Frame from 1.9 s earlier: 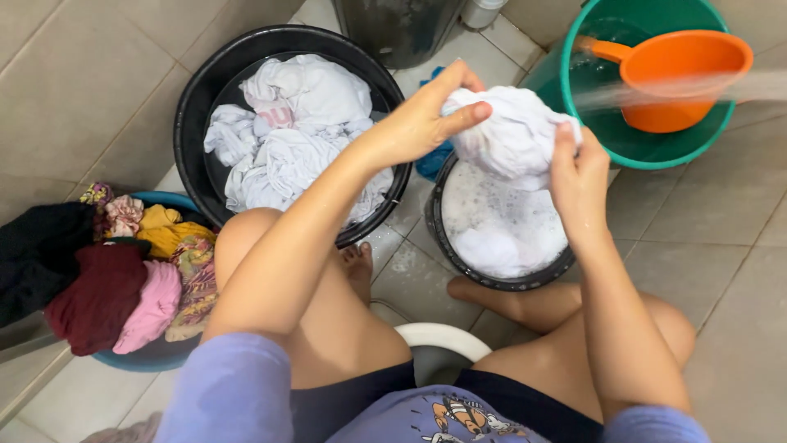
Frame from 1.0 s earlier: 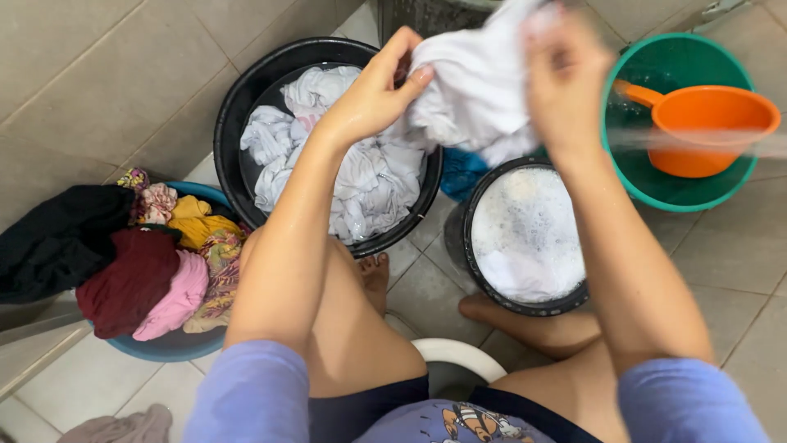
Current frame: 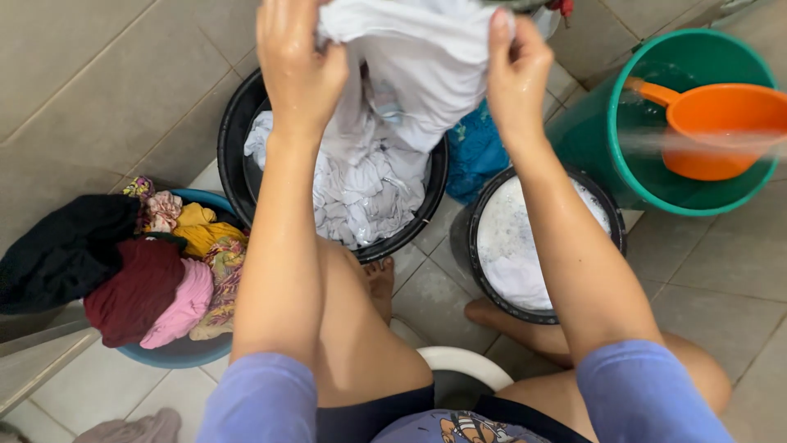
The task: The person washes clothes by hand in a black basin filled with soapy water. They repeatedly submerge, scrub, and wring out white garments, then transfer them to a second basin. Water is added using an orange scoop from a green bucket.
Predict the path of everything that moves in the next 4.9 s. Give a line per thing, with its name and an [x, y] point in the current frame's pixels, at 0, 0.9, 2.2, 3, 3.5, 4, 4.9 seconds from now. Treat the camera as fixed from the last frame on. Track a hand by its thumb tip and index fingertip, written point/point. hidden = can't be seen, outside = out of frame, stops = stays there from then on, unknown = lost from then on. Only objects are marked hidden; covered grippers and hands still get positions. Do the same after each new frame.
white garment with light blue print: [408, 68] [405, 128] stops
orange plastic scoop: [723, 128] [723, 128] [690, 114] [684, 166] [671, 140] [653, 125] [674, 152]
left hand: [331, 46]/[325, 9] [511, 158]/[502, 141] [507, 216]/[511, 197] [494, 219]/[515, 193] [496, 209]/[519, 188] [488, 214]/[514, 192] [517, 202]/[517, 166]
right hand: [494, 31]/[487, 39] [662, 110]/[637, 107] [674, 148]/[648, 169] [649, 215]/[650, 223] [651, 172]/[662, 175] [650, 150]/[636, 161] [650, 195]/[652, 199]

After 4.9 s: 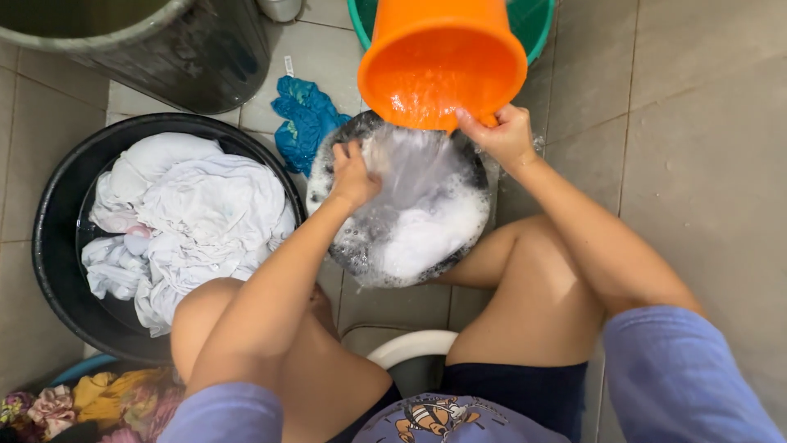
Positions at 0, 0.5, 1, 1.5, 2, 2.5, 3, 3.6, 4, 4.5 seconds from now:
orange plastic scoop: [443, 62] [456, 15] [419, 24] stops
cream shirt with red print: hidden [380, 148] [400, 135] [398, 172] [387, 186] [414, 177] [400, 162] [392, 173] [380, 158] [397, 161]
left hand: [379, 179]/[356, 144] [374, 171]/[369, 151] [372, 101]/[388, 104] [381, 189]/[374, 168] [373, 210]/[378, 185] [392, 173]/[381, 137] [318, 140]/[310, 127] [385, 173]/[355, 161] [327, 146]/[321, 138] [346, 159]/[329, 129]
right hand: [462, 111]/[469, 110] [476, 46]/[490, 47] [418, 136]/[415, 87] [419, 155]/[428, 135] [410, 178]/[415, 151] [489, 148]/[483, 151] [491, 130]/[506, 113] [404, 160]/[407, 158] [436, 130]/[421, 125] [448, 124]/[457, 122]

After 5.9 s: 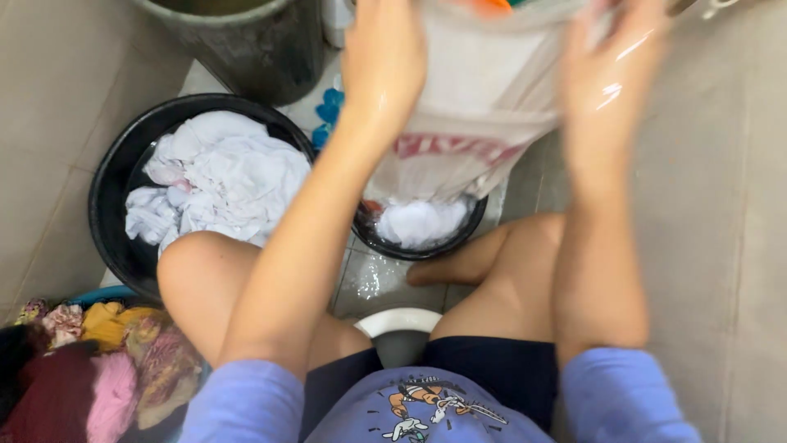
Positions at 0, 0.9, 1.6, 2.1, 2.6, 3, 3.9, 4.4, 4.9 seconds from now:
cream shirt with red print: [467, 105] [433, 163] [421, 203] [448, 142] [543, 131] [415, 198] [427, 172] [406, 204] [457, 137]
left hand: [408, 21]/[401, 3] [387, 132]/[377, 121] [417, 198]/[405, 175] [413, 183]/[408, 165] [422, 138]/[423, 137] [424, 220]/[416, 207] [384, 169]/[377, 164] [408, 226]/[401, 209] [354, 134]/[345, 130]
right hand: [580, 26]/[599, 12] [477, 130]/[469, 143] [424, 187]/[430, 185] [487, 86]/[480, 97] [561, 41]/[556, 50] [438, 192]/[443, 187] [479, 118]/[483, 118] [430, 189]/[433, 189] [582, 42]/[557, 57]

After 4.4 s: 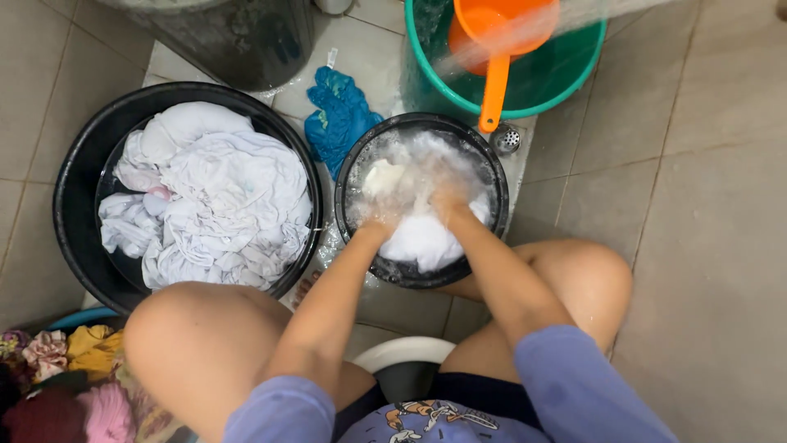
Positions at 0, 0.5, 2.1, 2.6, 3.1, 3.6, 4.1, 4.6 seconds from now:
cream shirt with red print: [400, 182] [476, 147] [550, 142] [428, 185] [541, 175] [536, 171] [412, 180] [576, 76]
left hand: [401, 205]/[394, 184] [329, 130]/[317, 117] [407, 180]/[403, 130] [425, 217]/[417, 195] [428, 172]/[415, 174] [433, 147]/[407, 148] [423, 226]/[408, 201] [448, 184]/[409, 126]
right hand: [428, 170]/[432, 168] [719, 21]/[659, 40] [604, 67]/[581, 56] [429, 182]/[441, 183] [615, 109]/[599, 103] [577, 123]/[619, 15] [430, 181]/[438, 179] outside

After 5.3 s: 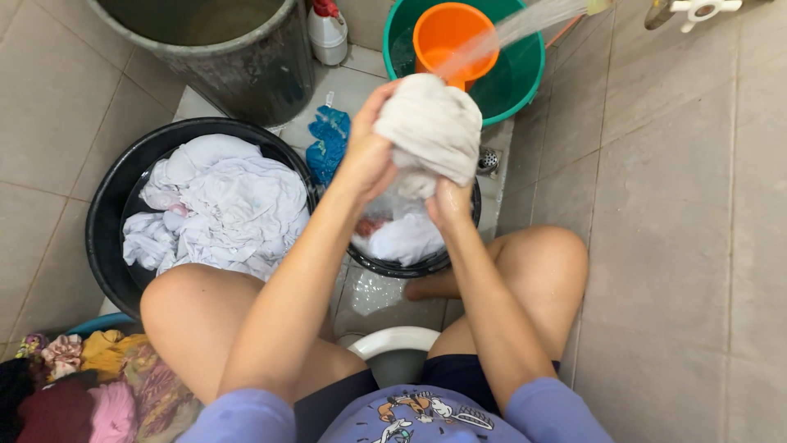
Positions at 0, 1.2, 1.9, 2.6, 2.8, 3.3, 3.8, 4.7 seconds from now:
cream shirt with red print: [430, 129] [407, 155] [417, 216] [425, 268] [392, 233] [279, 178] [142, 245] [160, 246]
left hand: [406, 118]/[407, 88] [408, 122]/[426, 129] [445, 191]/[447, 204] [463, 266]/[447, 242] [442, 194]/[425, 199] [261, 146]/[260, 132] [181, 212]/[131, 188] [212, 268]/[212, 257]
right hand: [440, 155]/[442, 136] [419, 147]/[425, 145] [417, 273]/[404, 255] [417, 319]/[409, 305] [405, 277]/[402, 257] [349, 130]/[365, 137] [205, 158]/[205, 151] [342, 176]/[335, 176]

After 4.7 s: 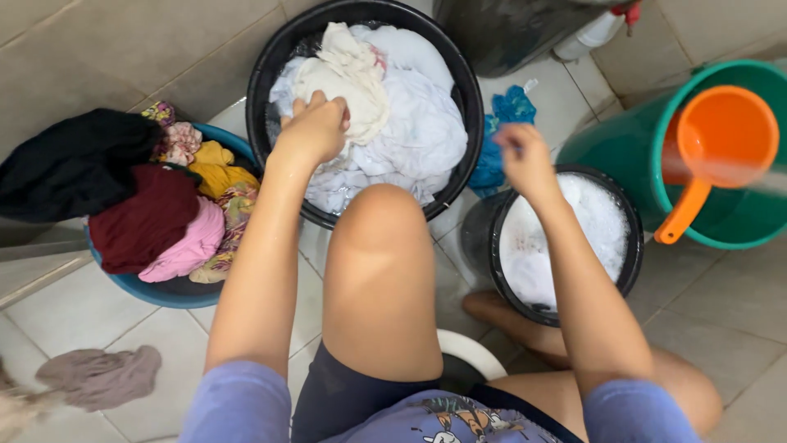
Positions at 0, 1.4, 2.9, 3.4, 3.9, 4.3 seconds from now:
cream shirt with red print: [344, 86] [480, 89] stops
white garment with green print: hidden [670, 241] [694, 203] [742, 218] [631, 213] [659, 212]
left hand: [339, 135]/[343, 123] [632, 203]/[624, 198] [711, 165]/[729, 133] [618, 194]/[608, 196] [701, 185]/[692, 179] [630, 179]/[651, 176]
right hand: [508, 144]/[502, 139] [760, 280]/[778, 267] [772, 226]/[755, 220] outside [654, 207]/[664, 197] [714, 254]/[715, 214]

